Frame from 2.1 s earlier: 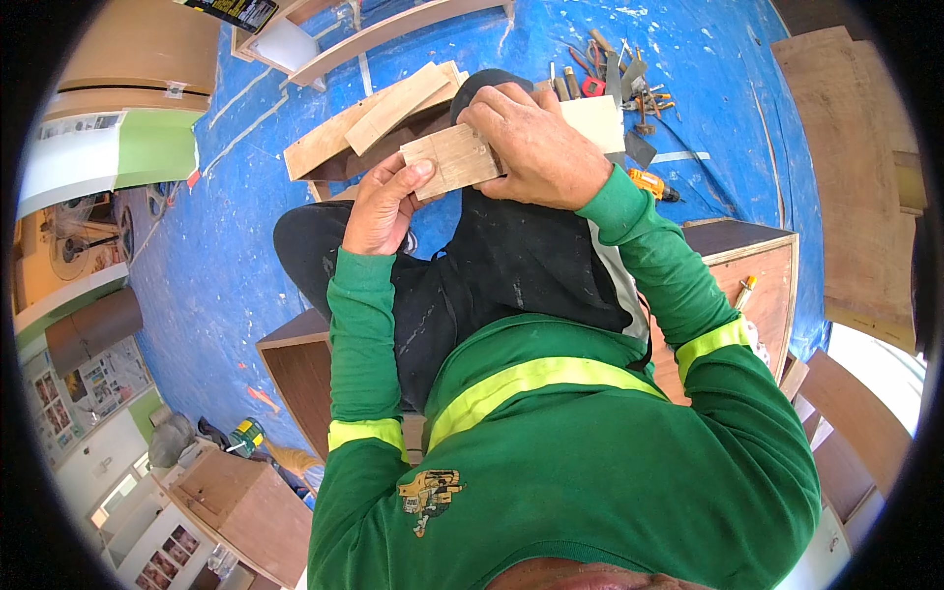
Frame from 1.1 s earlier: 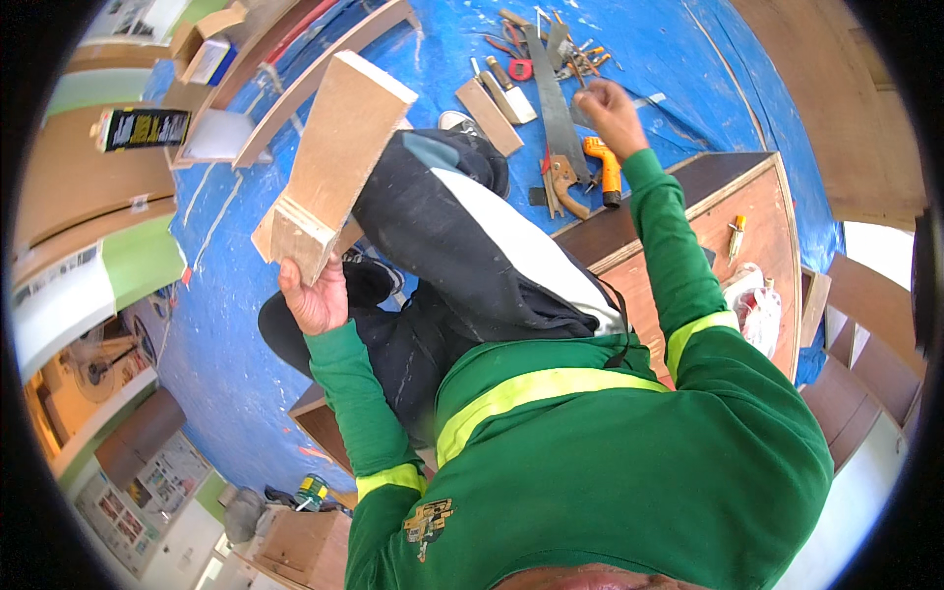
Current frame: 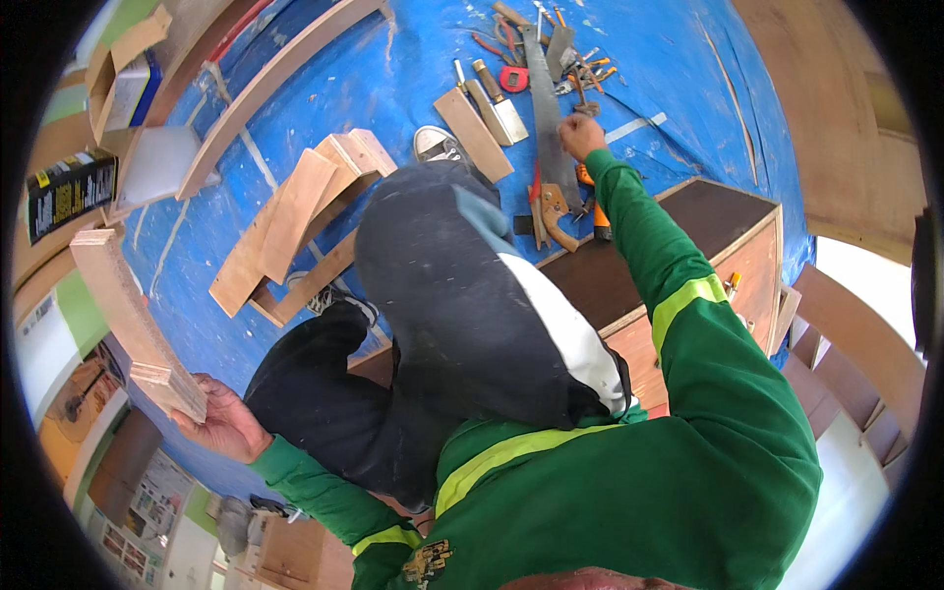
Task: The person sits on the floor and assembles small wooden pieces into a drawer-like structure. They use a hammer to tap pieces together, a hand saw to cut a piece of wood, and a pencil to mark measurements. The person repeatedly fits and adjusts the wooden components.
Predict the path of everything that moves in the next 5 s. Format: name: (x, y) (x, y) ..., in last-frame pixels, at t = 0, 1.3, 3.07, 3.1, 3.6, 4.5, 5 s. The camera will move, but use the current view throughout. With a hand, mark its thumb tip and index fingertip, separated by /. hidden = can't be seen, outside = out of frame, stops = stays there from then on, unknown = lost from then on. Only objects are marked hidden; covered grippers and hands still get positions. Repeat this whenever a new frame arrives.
long pale plywood strip: (121, 310) (124, 324) (140, 270) (150, 264) (401, 257) stops
short plywood block: (170, 391) (166, 391) (176, 376) (178, 375) (314, 329) (340, 306) (331, 304)
yellow pencil: hidden hidden (464, 107) (464, 107) (660, 93) (614, 226) hidden
left hand: (172, 416)/(164, 380) (172, 420)/(161, 387) (176, 408)/(175, 361) (181, 407)/(179, 361) (286, 360)/(281, 311) (310, 334)/(313, 292) (300, 337)/(301, 288)
right hand: (560, 123)/(563, 127) (525, 203)/(533, 193) (467, 124)/(473, 128) (463, 126)/(468, 131) (636, 125)/(632, 114) (526, 323)/(530, 257) unknown

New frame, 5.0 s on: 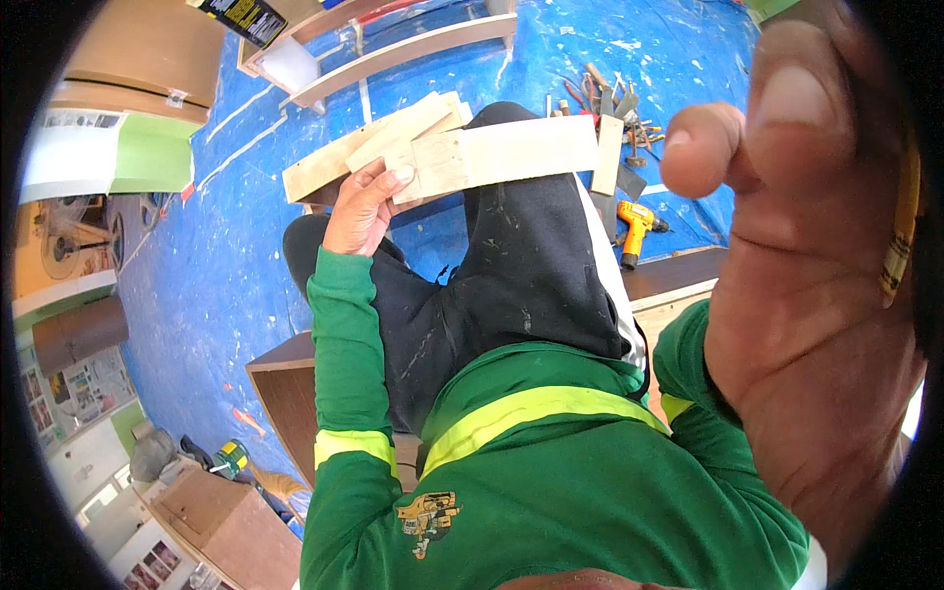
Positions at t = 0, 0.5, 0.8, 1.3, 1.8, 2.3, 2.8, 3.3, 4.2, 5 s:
long pale plywood strip: (501, 153) (502, 152) (502, 154) (535, 139) (521, 143) (526, 134) (511, 147) (498, 152) stops
short plywood block: (428, 167) (424, 168) (429, 168) (436, 172) (440, 173) (437, 168) (440, 170) (440, 168) (628, 165) hidden
yellow pencil: (900, 221) (665, 154) (573, 151) (494, 155) (481, 159) (471, 138) (486, 125) (502, 112) hidden hidden
left hand: (395, 172)/(406, 153) (395, 169)/(406, 150) (398, 170)/(411, 152) (412, 177)/(418, 159) (413, 180)/(420, 165) (410, 174)/(419, 159) (412, 174)/(420, 158) (414, 170)/(421, 155) (414, 163)/(420, 149) (406, 174)/(406, 152)
right hand: (806, 237)/(844, 121) (803, 223)/(808, 103) (681, 165)/(620, 86) (503, 172)/(510, 158) (495, 186)/(500, 173) (496, 175)/(497, 156) (510, 200)/(498, 177) (496, 180)/(482, 99) (623, 181)/(646, 162) (593, 226)/(606, 209)

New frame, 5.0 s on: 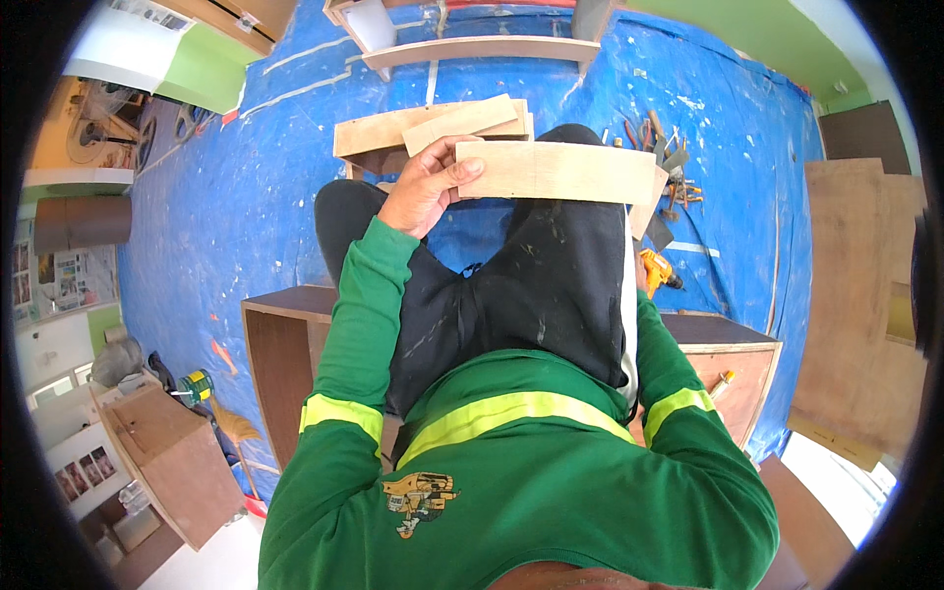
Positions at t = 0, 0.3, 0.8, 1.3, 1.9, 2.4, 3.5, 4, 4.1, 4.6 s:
long pale plywood strip: (555, 171) (470, 114) (387, 130) (367, 134) (393, 117) (379, 117) (410, 138) (417, 140) (417, 144) (397, 141)
plywood strip: (460, 121) (460, 121) (460, 121) (460, 121) (460, 121) (442, 129) (424, 193) (639, 63) (650, 106) (594, 231)
wooden drawer frame: (391, 142) (391, 142) (391, 142) (391, 142) (391, 142) (426, 148) (416, 199) (430, 185) stops
left hand: (469, 161)/(474, 141) (403, 142)/(408, 131) (345, 175)/(349, 168) (344, 189)/(349, 174) (349, 161)/(347, 153) (355, 150)/(356, 148) (368, 157)/(370, 155) (380, 164)/(376, 160) (372, 164)/(365, 159) (370, 164)/(358, 160)
right hand: (615, 263)/(631, 250) (616, 269)/(631, 259) (617, 271)/(628, 263) (632, 255)/(637, 251) (539, 115)/(544, 91) (480, 140)/(465, 95) (451, 225)/(471, 189) (617, 118)/(656, 119) (632, 167)/(665, 166) (577, 269)/(606, 259)

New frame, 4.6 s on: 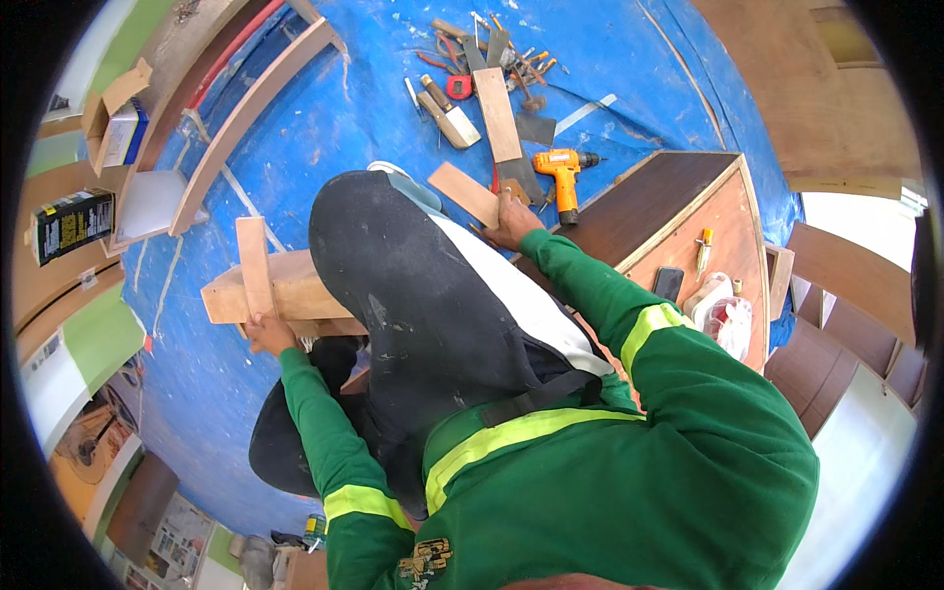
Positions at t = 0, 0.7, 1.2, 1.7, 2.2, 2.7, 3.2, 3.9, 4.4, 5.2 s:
long pale plywood strip: (255, 270) (253, 269) (263, 251) (265, 238) (259, 231) (257, 228) (258, 231) (260, 228) (260, 225) (249, 203)
plywood strip: (497, 115) (497, 115) (507, 91) hidden hidden hidden hidden hidden hidden hidden
plywood strip: (466, 195) (420, 162) (420, 162) (420, 162) (420, 162) (420, 162) (420, 162) (420, 162) (420, 162) hidden
hand saw with wooden handle: (515, 171) (509, 177) (527, 144) (475, 72) (248, 312) (263, 329) (307, 318) (294, 321) (269, 321) (225, 318)
left hand: (255, 311)/(246, 313) (272, 290)/(241, 306) (284, 279)/(247, 290) (279, 260)/(251, 273) (259, 265)/(253, 268) (248, 267)/(252, 271) (250, 265)/(253, 269) (253, 263)/(255, 269) (252, 264)/(254, 270) (250, 263)/(244, 270)
right hand: (485, 231)/(504, 196) (498, 240)/(515, 221) (532, 200)/(542, 201) (623, 269)/(644, 282) (314, 316)/(351, 293) (326, 328)/(310, 293) (387, 351)/(353, 311) (359, 343)/(327, 307) (322, 322)/(298, 297) (249, 300)/(224, 288)

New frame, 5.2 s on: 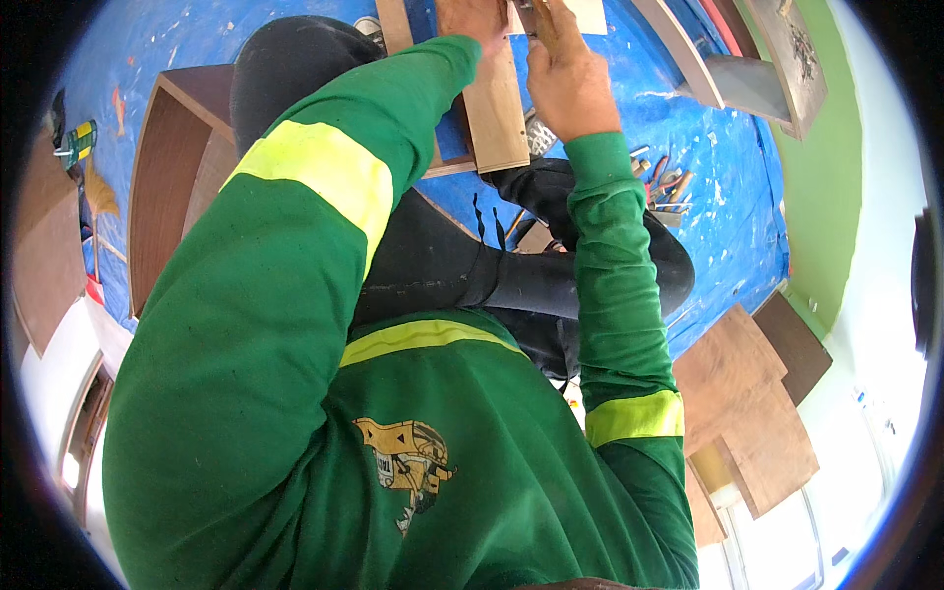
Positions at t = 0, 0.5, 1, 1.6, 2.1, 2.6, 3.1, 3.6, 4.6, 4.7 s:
long pale plywood strip: (584, 15) (561, 20) (553, 19) (552, 19) (554, 18) (560, 16) (568, 18) (554, 21) stops
hand saw with wooden handle: (537, 18) (546, 62) (569, 130) (569, 125) (543, 60) (524, 4) (529, 5) (552, 80) (561, 122) (565, 129)
right hand: (543, 48)/(556, 11) (567, 134)/(581, 77) (597, 249)/(617, 187) (597, 238)/(614, 173) (563, 139)/(579, 81) (541, 61)/(552, 16) (543, 62)/(557, 19) (577, 170)/(590, 111) (597, 241)/(612, 175) (599, 249)/(614, 183)

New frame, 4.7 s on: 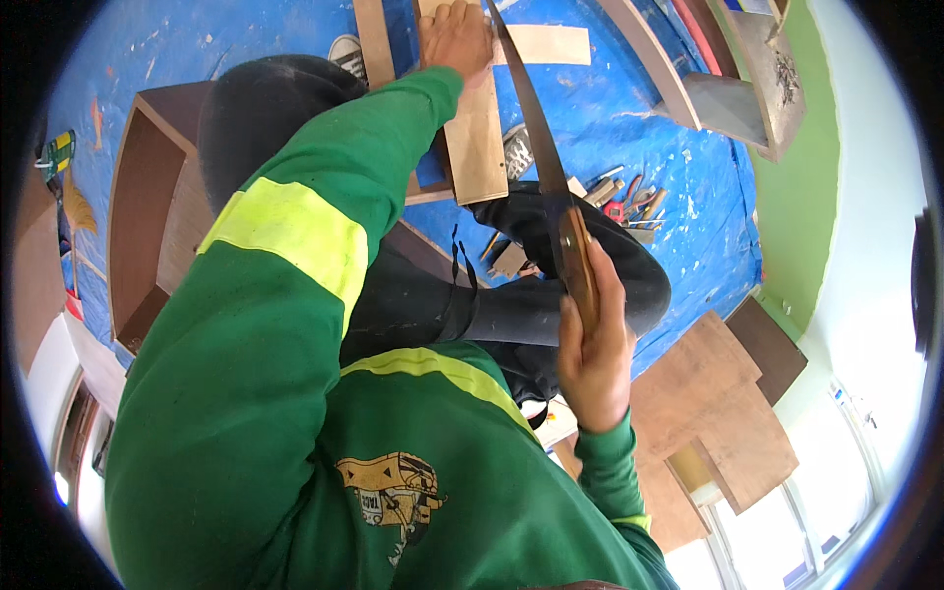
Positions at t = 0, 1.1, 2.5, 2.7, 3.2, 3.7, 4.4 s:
hand saw with wooden handle: (549, 165) (529, 99) (546, 148) (511, 26) (522, 75) (539, 137) (520, 54)
right hand: (577, 282)/(595, 221) (549, 184)/(569, 125) (569, 257)/(587, 197) (520, 91)/(536, 49) (536, 150)/(555, 101) (559, 237)/(581, 180) (536, 125)/(551, 75)

